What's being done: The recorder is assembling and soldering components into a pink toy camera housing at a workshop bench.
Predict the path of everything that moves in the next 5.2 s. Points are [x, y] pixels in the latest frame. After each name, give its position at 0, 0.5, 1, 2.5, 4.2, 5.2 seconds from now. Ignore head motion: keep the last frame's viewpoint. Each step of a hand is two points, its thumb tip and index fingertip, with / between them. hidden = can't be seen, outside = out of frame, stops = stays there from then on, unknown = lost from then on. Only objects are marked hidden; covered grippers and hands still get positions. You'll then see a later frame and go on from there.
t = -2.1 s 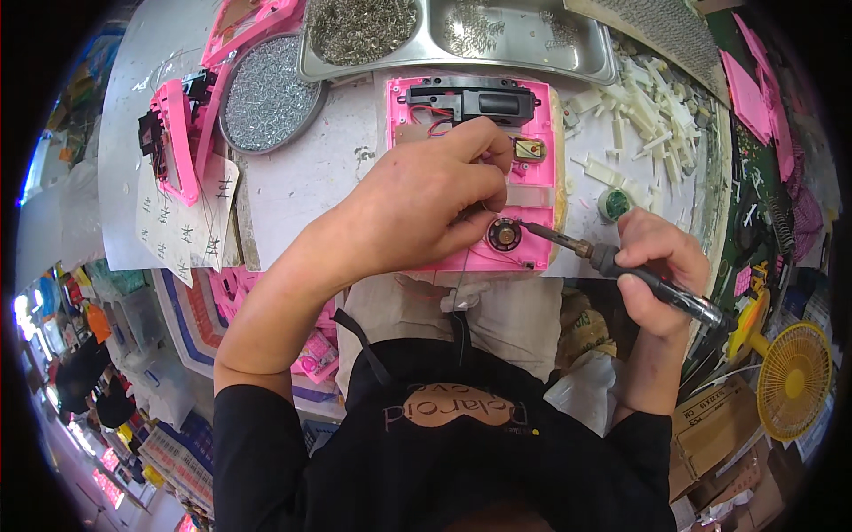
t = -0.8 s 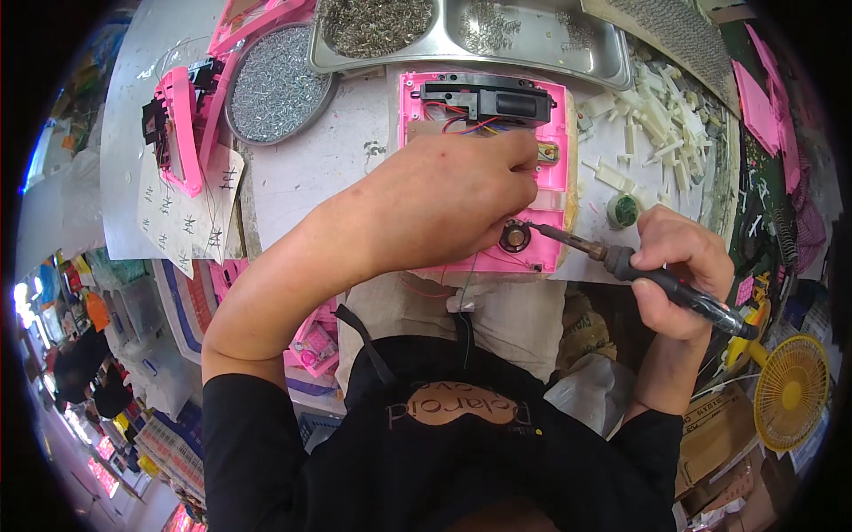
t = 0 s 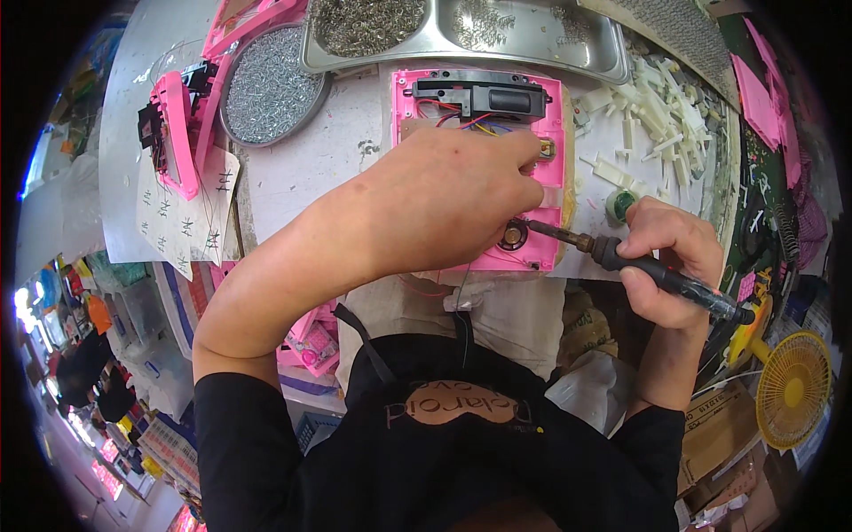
soldering iron: [636, 263] [634, 266] [764, 351] hidden hidden hidden
left hand: [503, 212]/[505, 201] [498, 214]/[509, 202] [474, 213]/[485, 202] [466, 221]/[479, 203] [419, 270]/[415, 253] [506, 162]/[530, 138]
right hand: [622, 277]/[628, 246] [615, 278]/[625, 249] [771, 370]/[771, 365] [516, 243]/[533, 238] [505, 245]/[513, 232] [543, 145]/[567, 150]

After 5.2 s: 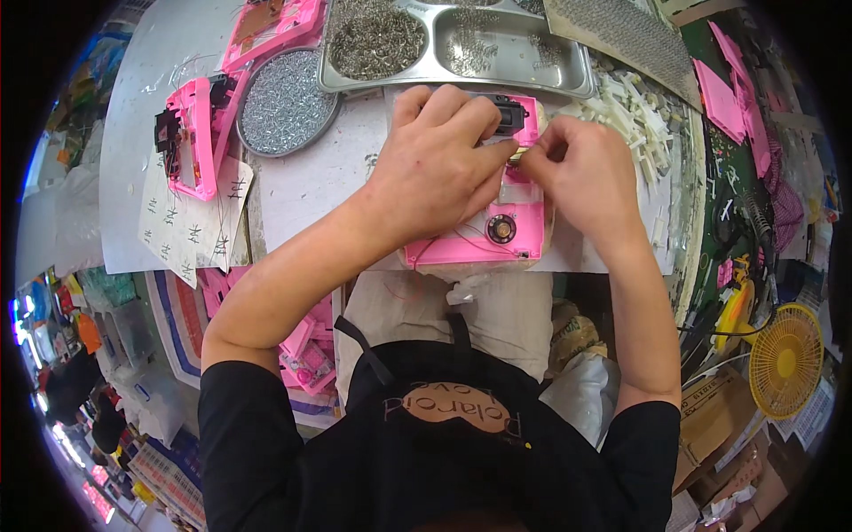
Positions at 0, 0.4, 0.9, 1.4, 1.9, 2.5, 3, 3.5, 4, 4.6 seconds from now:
left hand: [494, 170]/[513, 149] [492, 172]/[512, 149] [497, 170]/[505, 152] [495, 169]/[511, 149] [486, 166]/[499, 145] [467, 150]/[479, 129] [462, 150]/[478, 126] [481, 163]/[499, 136] [506, 142]/[507, 121] [463, 220]/[484, 202]
right hand: [524, 155]/[545, 159] [537, 163]/[547, 164] [533, 160]/[550, 160] [537, 150]/[551, 140] [521, 157]/[532, 150] [488, 147]/[502, 141] [488, 142]/[498, 137] [530, 154]/[531, 157] [522, 159]/[535, 157] [538, 166]/[545, 159]

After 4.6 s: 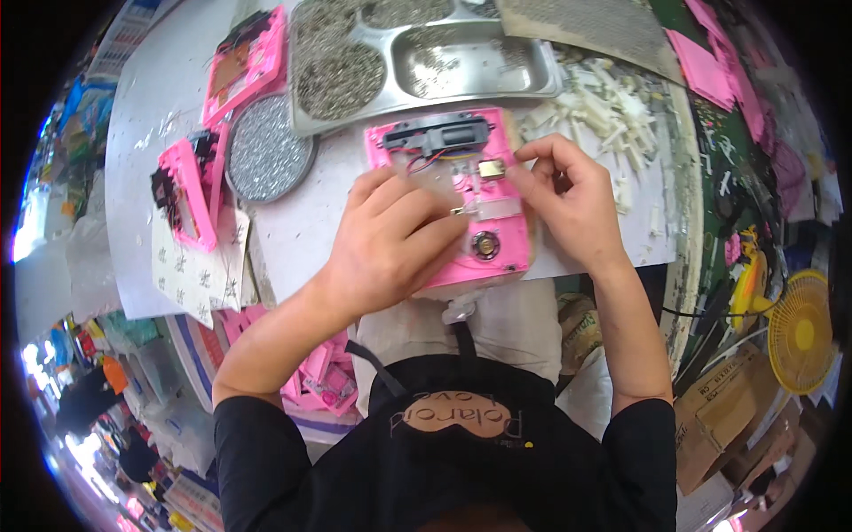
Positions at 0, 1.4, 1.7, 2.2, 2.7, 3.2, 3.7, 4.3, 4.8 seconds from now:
pink plastic back cover: [702, 69] [688, 70] [704, 66] [603, 100] [484, 118] [453, 192] [459, 189] [467, 181] [457, 196]
left hand: [447, 240]/[462, 221] [431, 253]/[451, 228] [436, 258]/[454, 226] [272, 124]/[397, 98] [428, 171]/[400, 106] [415, 232]/[382, 171] [415, 250]/[386, 192] [357, 190]/[341, 149] [283, 147]/[281, 153]
right hand: [516, 174]/[523, 165] [719, 86]/[725, 85] [734, 94]/[734, 101] [648, 83]/[640, 47] [570, 164]/[578, 105] [513, 246]/[527, 174] [511, 250]/[504, 181] [504, 246]/[511, 182] [286, 129]/[285, 123]

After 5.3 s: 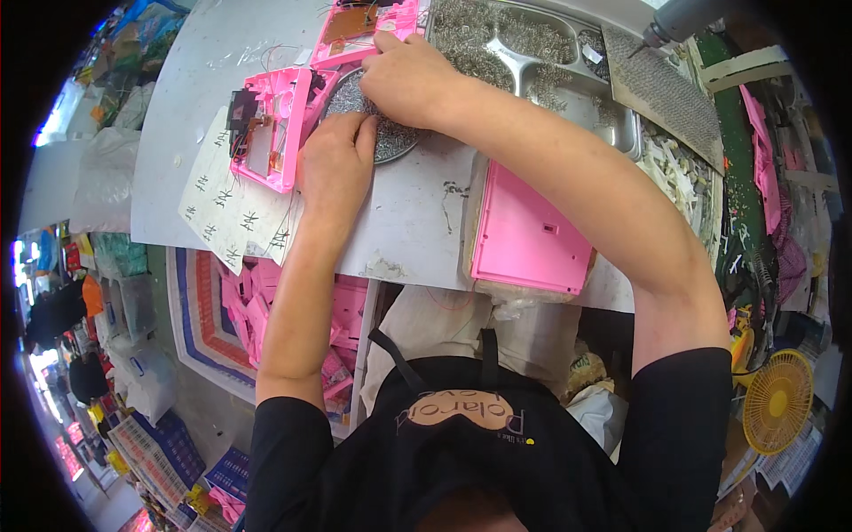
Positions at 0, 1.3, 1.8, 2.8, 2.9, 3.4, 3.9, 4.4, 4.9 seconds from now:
gray electric screwdriver: [686, 15] [686, 15] [686, 15] hidden hidden hidden hidden hidden [742, 301]
left hand: [373, 117]/[361, 126] [513, 164]/[478, 166] [378, 132]/[370, 130] [566, 223]/[581, 212] [566, 222]/[582, 208] [465, 232]/[481, 205] [552, 360]/[551, 349] [528, 261]/[529, 255] [539, 268]/[543, 259]
right hand: [385, 95]/[387, 91] [593, 163]/[590, 155] [397, 107]/[396, 103] [616, 241]/[617, 229] [607, 252]/[609, 239] [581, 267]/[579, 255] [560, 350]/[569, 324] outside [746, 351]/[729, 286]

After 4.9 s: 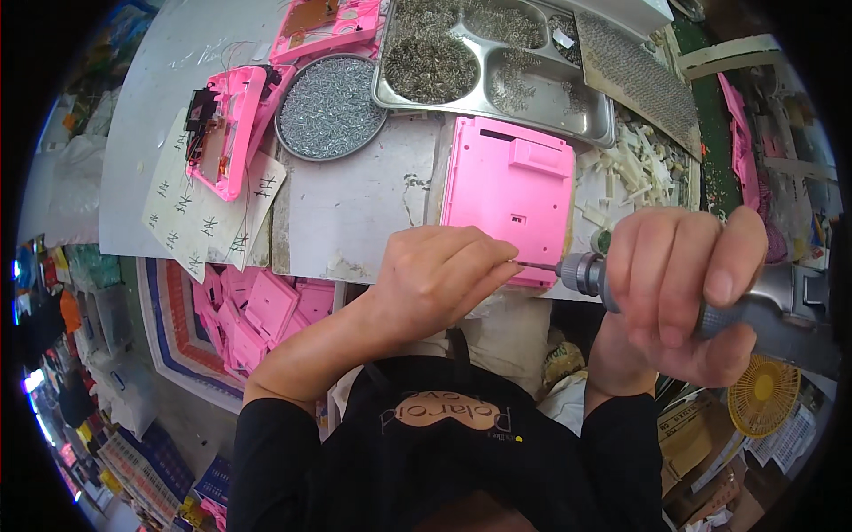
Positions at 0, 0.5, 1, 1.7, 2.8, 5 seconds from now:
gray electric screwdriver: [732, 299] [716, 239] [702, 337] [685, 344] [736, 264] [646, 74]
left hand: [504, 263]/[507, 253] [367, 122]/[356, 109] [334, 99]/[327, 96] [337, 99]/[325, 107] [497, 241]/[502, 227] [484, 241]/[464, 249]
right hand: [739, 359]/[719, 285] [710, 269]/[681, 202] [675, 365]/[672, 307] [618, 347]/[636, 316] [636, 247]/[651, 240] [490, 37]/[503, 41]

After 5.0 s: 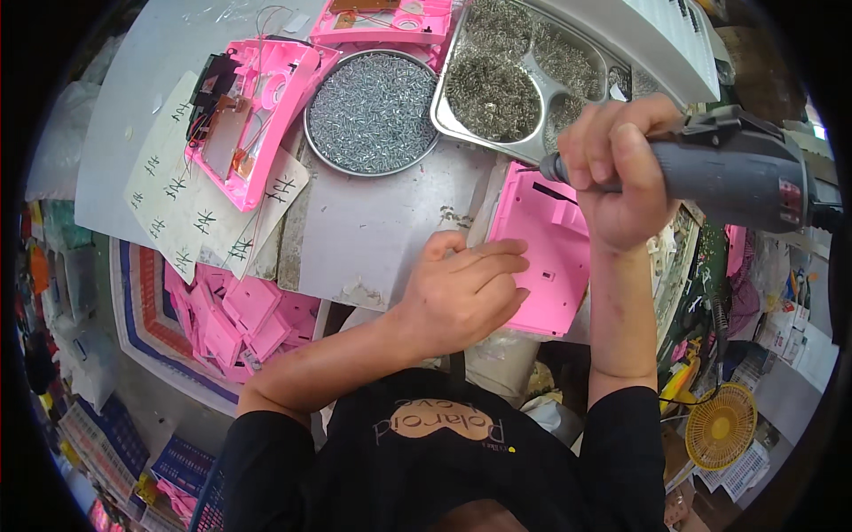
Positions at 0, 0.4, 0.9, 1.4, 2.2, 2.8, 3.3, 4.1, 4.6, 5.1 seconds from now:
gray electric screwdriver: [699, 170] [709, 211] [730, 346] [714, 360] [642, 353] [663, 431] [632, 428] [630, 425] [683, 412] [720, 320]
left hand: [515, 289]/[498, 297] [511, 288]/[499, 295] [492, 278]/[498, 272] [451, 211]/[449, 193] [398, 136]/[382, 135] [468, 315]/[486, 300] [469, 334]/[507, 297] [472, 349]/[508, 280] [470, 327]/[501, 282] [536, 285]/[559, 265]
right hand: [614, 124]/[620, 128] [626, 167]/[631, 186] [716, 368]/[700, 305] [672, 364]/[662, 311] [514, 338]/[542, 308] [624, 450]/[630, 391] [547, 435]/[566, 387] [545, 415]/[567, 373] [622, 413]/[626, 361] [689, 283]/[686, 276]

